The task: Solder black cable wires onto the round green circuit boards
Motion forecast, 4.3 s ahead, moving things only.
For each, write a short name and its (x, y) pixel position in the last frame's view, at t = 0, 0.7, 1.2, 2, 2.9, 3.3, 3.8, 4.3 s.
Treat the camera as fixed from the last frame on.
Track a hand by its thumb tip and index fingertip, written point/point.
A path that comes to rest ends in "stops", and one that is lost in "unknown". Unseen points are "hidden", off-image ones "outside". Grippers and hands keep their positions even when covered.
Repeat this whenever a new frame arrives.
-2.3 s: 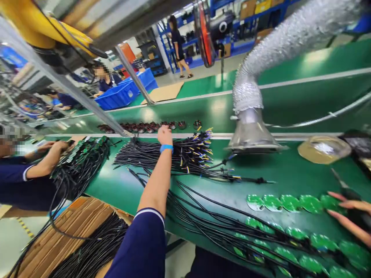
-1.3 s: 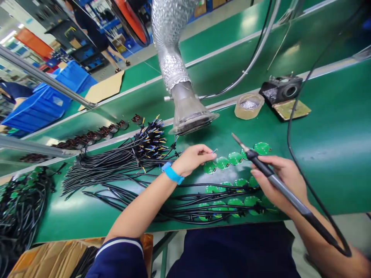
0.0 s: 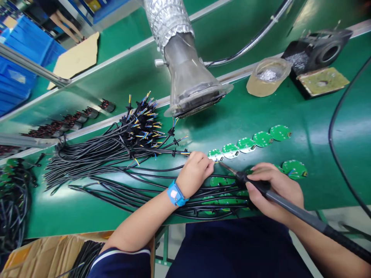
soldering iron with gray handle: (284, 203) (279, 203) (274, 209) (279, 204) (315, 177) (326, 188) (316, 199) (307, 199)
black cable with colored wire ends: hidden hidden hidden hidden (133, 172) (132, 171) (171, 154) (171, 154)
left hand: (214, 163)/(213, 166) (213, 162)/(211, 166) (213, 161)/(212, 164) (213, 161)/(213, 165) (198, 163)/(199, 155) (198, 150)/(198, 147) (228, 158)/(226, 161) (229, 157)/(226, 161)
right hand: (248, 182)/(251, 180) (246, 184)/(248, 180) (239, 183)/(242, 181) (240, 180)/(242, 174) (288, 168)/(296, 167) (286, 170)/(298, 167) (271, 179)/(277, 176) (264, 179)/(271, 176)

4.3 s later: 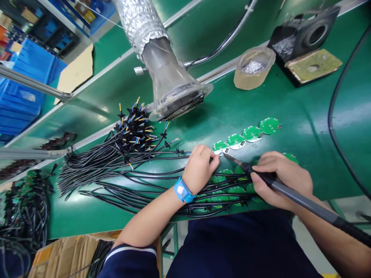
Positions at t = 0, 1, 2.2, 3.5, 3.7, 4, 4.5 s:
soldering iron with gray handle: (291, 194) (282, 198) (300, 181) (319, 186) (317, 186) stops
black cable with colored wire ends: (158, 158) (160, 158) (159, 174) (170, 172) stops
black cable with colored wire ends: hidden hidden (141, 161) (169, 155) (170, 155) stops
left hand: (218, 155)/(216, 160) (217, 154)/(215, 160) (216, 151)/(216, 156) (237, 148)/(233, 151) (238, 148)/(234, 151) (237, 148)/(232, 151) (237, 148)/(231, 153)
right hand: (252, 175)/(255, 172) (247, 175)/(248, 172) (261, 165)/(266, 163) (275, 168)/(282, 167) (272, 168)/(278, 166) (271, 168)/(277, 165) (275, 166)/(280, 163)

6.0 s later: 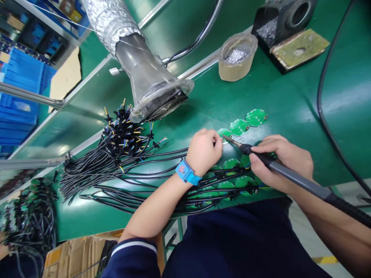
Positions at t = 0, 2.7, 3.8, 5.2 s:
soldering iron with gray handle: (290, 175) (346, 161) (338, 162) (338, 166)
black cable with colored wire ends: (158, 158) (168, 160) stops
black cable with colored wire ends: hidden (114, 172) (172, 154) (173, 155)
left hand: (218, 140)/(219, 144) (186, 145)/(185, 140) (238, 135)/(237, 138) (239, 133)/(235, 139)
right hand: (250, 157)/(254, 153) (315, 137)/(315, 136) (286, 149)/(293, 145) (287, 152)/(295, 146)

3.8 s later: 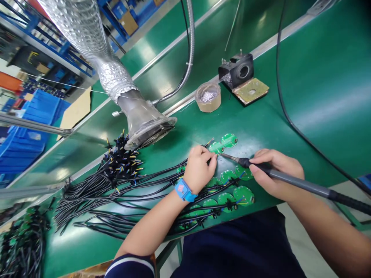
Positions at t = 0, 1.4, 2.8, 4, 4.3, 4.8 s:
soldering iron with gray handle: (284, 178) (281, 181) (271, 182) (285, 174) (300, 170) (309, 167)
black cable with colored wire ends: (159, 177) (161, 177) (162, 176) (163, 176) (163, 177) (169, 176)
left hand: (216, 156)/(216, 158) (216, 154)/(215, 160) (214, 153)/(213, 156) (213, 151)/(212, 156) (213, 151)/(210, 153) (214, 141)/(213, 142)
right hand: (250, 168)/(253, 165) (250, 171)/(251, 166) (240, 167)/(241, 163) (250, 161)/(253, 156) (266, 157)/(270, 150) (274, 155)/(279, 151)

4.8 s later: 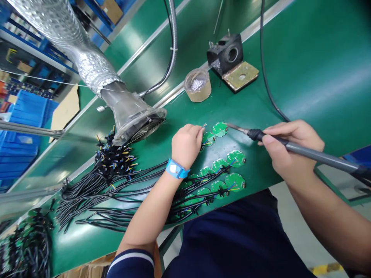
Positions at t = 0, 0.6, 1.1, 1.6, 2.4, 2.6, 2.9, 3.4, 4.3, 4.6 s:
soldering iron with gray handle: (296, 148) (284, 155) (281, 155) (282, 155) (282, 153) (282, 153) (290, 149) (282, 147) (312, 133) (330, 109)
black cable with colored wire ends: (154, 168) (164, 160) (164, 160) (165, 160) (167, 159) (167, 159) (166, 160) (165, 160) (159, 164) (155, 164)
left hand: (205, 130)/(204, 131) (221, 133)/(220, 138) (221, 133)/(220, 138) (221, 135)/(220, 140) (220, 133)/(218, 140) (219, 132)/(217, 139) (219, 132)/(217, 139) stops
right hand: (262, 139)/(267, 134) (252, 145)/(255, 142) (252, 147)/(255, 143) (252, 146)/(255, 142) (250, 144)/(253, 140) (250, 143)/(252, 140) (256, 141)/(259, 136) (248, 140)/(249, 134) (276, 122)/(278, 120) (278, 110)/(279, 107)

